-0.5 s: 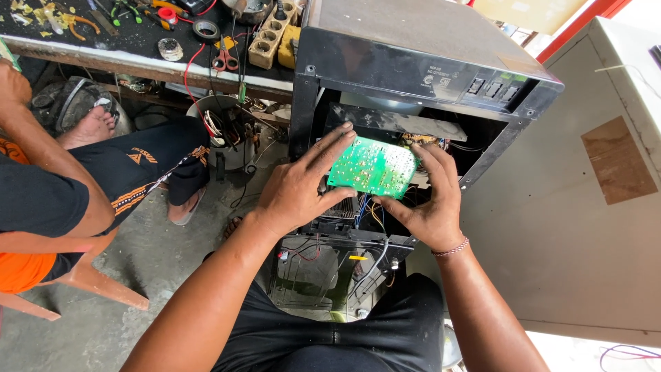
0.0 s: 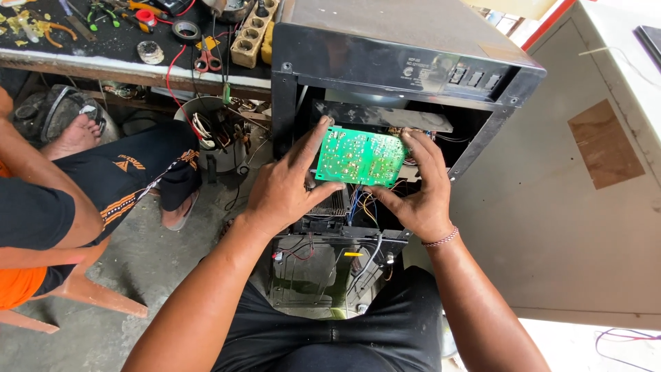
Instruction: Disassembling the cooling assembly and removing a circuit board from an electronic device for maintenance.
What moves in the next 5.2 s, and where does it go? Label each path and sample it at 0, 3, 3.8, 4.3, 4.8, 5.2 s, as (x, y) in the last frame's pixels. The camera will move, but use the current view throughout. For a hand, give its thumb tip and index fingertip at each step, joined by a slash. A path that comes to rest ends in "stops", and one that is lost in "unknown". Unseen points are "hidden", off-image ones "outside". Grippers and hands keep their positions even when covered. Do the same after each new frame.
green circuit board: (360, 157) (364, 148) (362, 149) (362, 148) (359, 150) (347, 149)
left hand: (341, 185)/(324, 119) (333, 182)/(322, 119) (332, 182)/(322, 120) (330, 181)/(321, 120) (334, 180)/(320, 119) (327, 179)/(309, 119)

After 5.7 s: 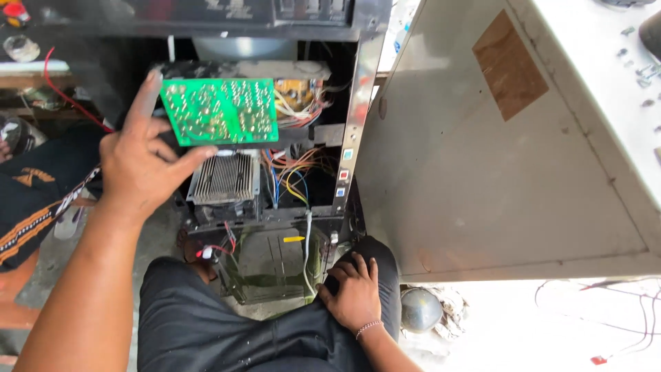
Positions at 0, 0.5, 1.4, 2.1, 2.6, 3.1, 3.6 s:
left hand: (210, 153)/(152, 76) (209, 150)/(149, 79) (213, 150)/(144, 81) (214, 142)/(171, 91) (214, 141)/(173, 91) (209, 143)/(159, 78) (210, 144)/(160, 81)
right hand: (318, 287)/(329, 273) (308, 302)/(318, 285) (307, 297)/(316, 282) (324, 286)/(327, 276) (329, 283)/(333, 274) (307, 280)/(317, 270) (301, 268)/(314, 262)

